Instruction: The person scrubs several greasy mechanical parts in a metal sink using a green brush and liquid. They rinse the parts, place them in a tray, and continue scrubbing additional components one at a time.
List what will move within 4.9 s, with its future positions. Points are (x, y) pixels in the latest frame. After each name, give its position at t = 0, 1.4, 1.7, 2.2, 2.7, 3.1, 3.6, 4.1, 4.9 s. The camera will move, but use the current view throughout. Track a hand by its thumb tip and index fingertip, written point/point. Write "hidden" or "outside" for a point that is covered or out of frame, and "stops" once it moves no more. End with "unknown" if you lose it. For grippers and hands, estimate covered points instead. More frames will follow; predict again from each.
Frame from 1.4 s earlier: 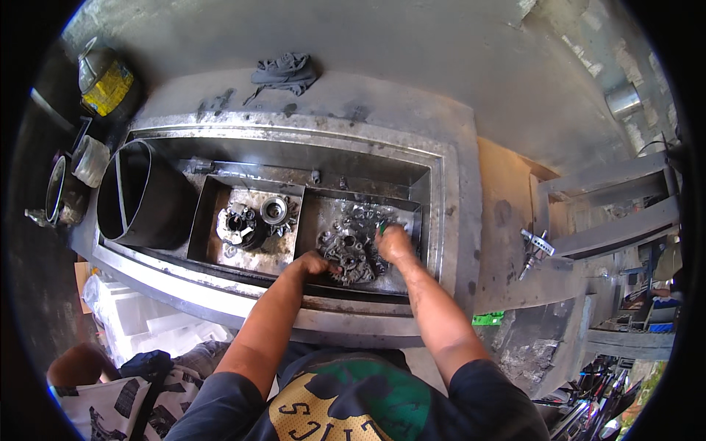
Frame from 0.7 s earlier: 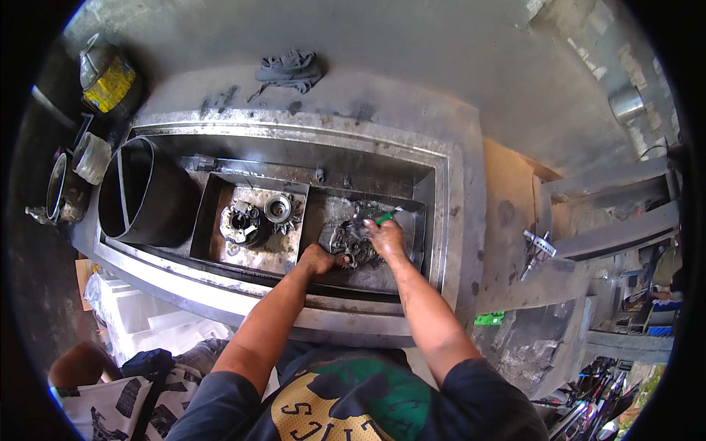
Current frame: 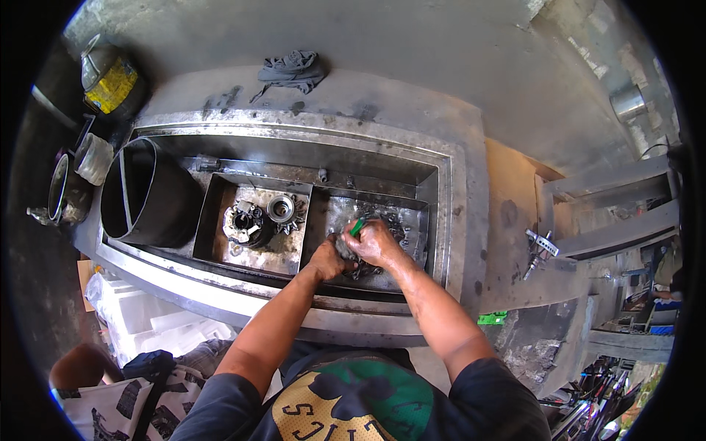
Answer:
green-handled brush: (356, 228) (413, 218) (393, 230) (378, 249) (378, 254) (403, 227) (355, 242) (374, 251) (362, 248)
round metal alternator housing: (351, 249) (344, 236) (342, 245) (351, 242) (350, 246) (346, 237) (350, 244) (351, 238) (342, 236)
left hand: (356, 272)/(339, 243) (327, 232)/(335, 232) (338, 244)/(328, 234) (343, 242)/(335, 237) (350, 245)/(335, 239) (330, 234)/(339, 232) (334, 233)/(347, 236) (343, 240)/(338, 230) (332, 237)/(333, 231)
right hand: (345, 237)/(350, 236) (396, 211)/(395, 205) (380, 231)/(387, 236) (370, 252)/(371, 251) (365, 259)/(364, 260) (393, 223)/(395, 224) (349, 242)/(348, 233) (363, 253)/(364, 249) (354, 251)/(357, 248)

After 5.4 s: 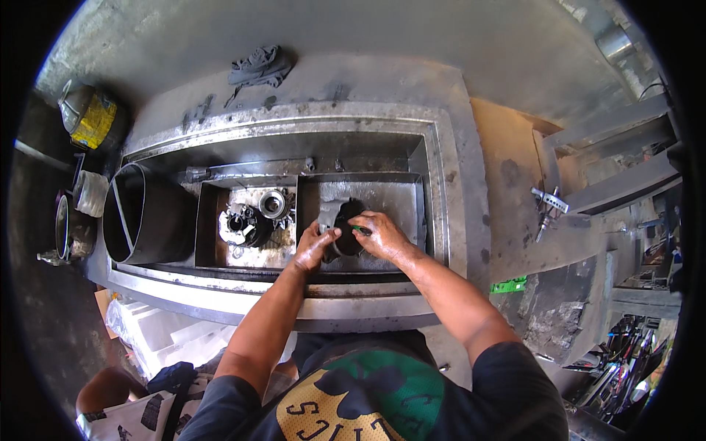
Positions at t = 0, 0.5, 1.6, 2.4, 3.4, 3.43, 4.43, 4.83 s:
green-handled brush: (361, 229) (364, 230) (370, 219) (384, 210) (368, 234) (368, 231) (373, 230) (402, 196)
round metal alternator housing: (342, 226) (339, 224) (336, 214) (337, 220) (354, 244) (354, 244) (344, 235) (343, 219)
left hand: (335, 229)/(334, 220) (332, 228)/(330, 215) (341, 237)/(324, 208) (335, 222)/(328, 215) (338, 226)/(346, 232) (338, 226)/(346, 232) (345, 227)/(331, 229) (322, 221)/(330, 214)
right hand: (354, 231)/(351, 222) (356, 232)/(356, 226) (359, 218)/(362, 213) (374, 210)/(377, 205) (366, 231)/(360, 220) (366, 231)/(361, 220) (372, 230)/(373, 225) (387, 202)/(390, 202)

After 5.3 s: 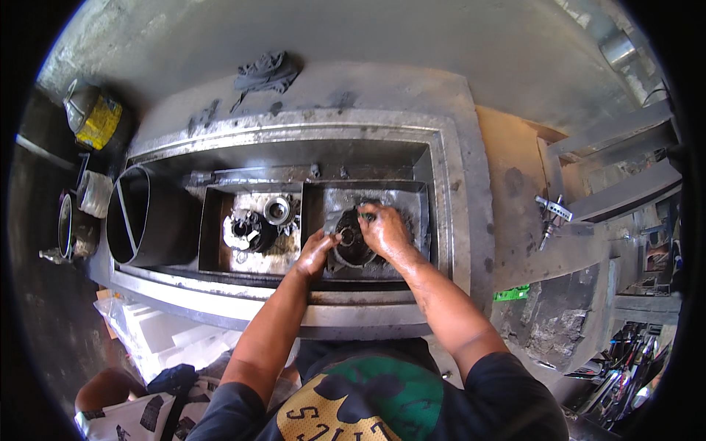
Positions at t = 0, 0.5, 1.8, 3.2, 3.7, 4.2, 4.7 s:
green-handled brush: (367, 217) (361, 238) (382, 230) (389, 225) (416, 216) (435, 216) (372, 216)
round metal alternator housing: (351, 237) (347, 226) (335, 206) (345, 223) (366, 229) (380, 234) (328, 237)
left hand: (338, 235)/(341, 230) (328, 229)/(335, 219) (327, 214)/(327, 206) (349, 230)/(339, 220) (364, 261)/(353, 219) (377, 271)/(338, 213) (323, 267)/(282, 212)
right hand: (360, 224)/(359, 216) (348, 242)/(349, 239) (371, 230)/(370, 230) (387, 220)/(389, 220) (401, 215)/(397, 214) (413, 206)/(402, 204) (361, 210)/(354, 206)

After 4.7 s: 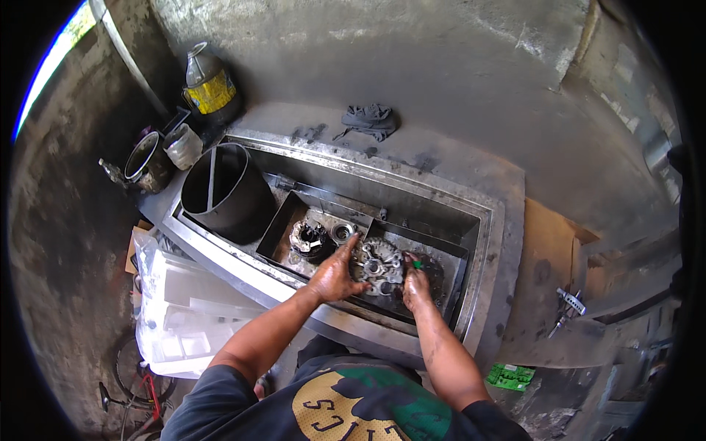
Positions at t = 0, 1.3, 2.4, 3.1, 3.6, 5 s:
green-handled brush: (416, 263) (412, 291) (402, 293) (402, 275) (459, 266) (543, 302)
round metal alternator housing: (377, 267) (341, 249) (343, 230) stops
alternator rotor with shaft and slotted cover: (569, 305) (569, 305) (569, 305) (569, 305) (569, 305) (520, 305)
left hand: (366, 286)/(352, 232) (331, 261)/(356, 239) (338, 216)/(330, 206) (341, 232)/(340, 206) (342, 241)/(342, 220) (356, 278)/(353, 257)
right hand: (409, 256)/(404, 251) (405, 286)/(415, 283) (397, 291)/(408, 282) (397, 272)/(407, 265) (452, 258)/(453, 260) (524, 315)/(532, 298)

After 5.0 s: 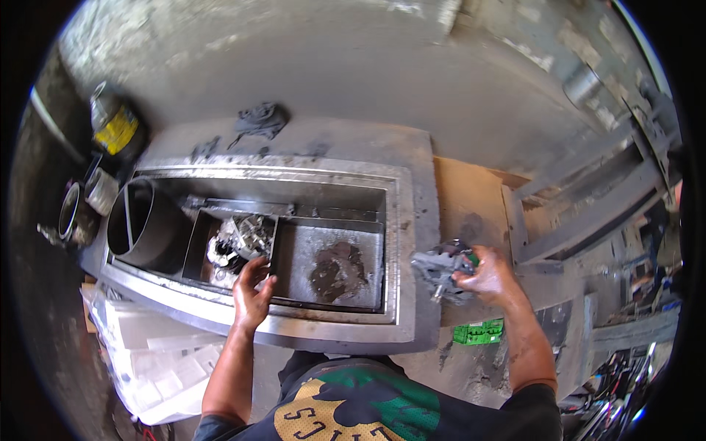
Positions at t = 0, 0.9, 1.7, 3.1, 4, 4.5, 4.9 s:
green-handled brush: (472, 259) (324, 276) (340, 244) (323, 246) (334, 245) (342, 247) (337, 237)
alternator rotor with shaft and slotted cover: (445, 268) (323, 278) (332, 285) stops
left hand: (271, 280)/(262, 260) (307, 260)/(303, 259) (334, 274)/(319, 269) (336, 277)/(333, 270) (336, 265)/(337, 270) stops
right hand: (453, 277)/(459, 257) (326, 281)/(323, 271) (328, 249)/(332, 243) (320, 249)/(317, 247) (324, 250)/(331, 248) (336, 252)/(343, 250) (327, 242)/(333, 240)

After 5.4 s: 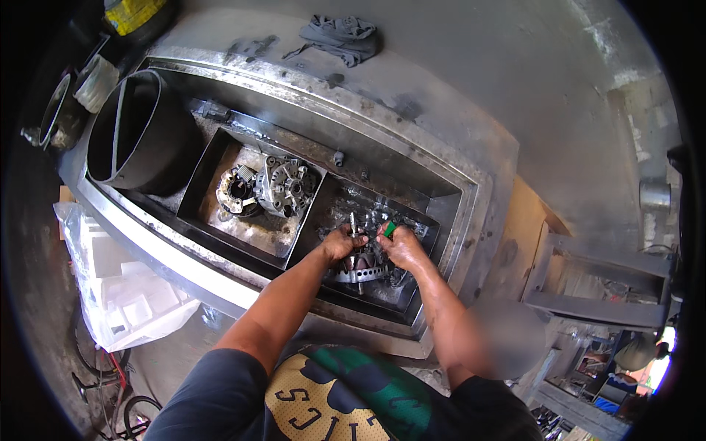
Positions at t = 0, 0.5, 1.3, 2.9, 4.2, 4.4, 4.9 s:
green-handled brush: (388, 229) (381, 219) (366, 218) (370, 217) (381, 223) (390, 215) (389, 222)
left hand: (363, 242)/(359, 234) (364, 241)/(359, 235) (370, 243)/(354, 237) (366, 251)/(332, 231) (366, 253)/(358, 248) (358, 253)/(353, 241) (365, 249)/(358, 237)
right hand: (384, 232)/(387, 231) (375, 223)/(378, 220) (360, 225)/(363, 222) (356, 225)/(360, 223) (373, 230)/(377, 225) (373, 221)/(383, 222) (383, 220)/(387, 215)

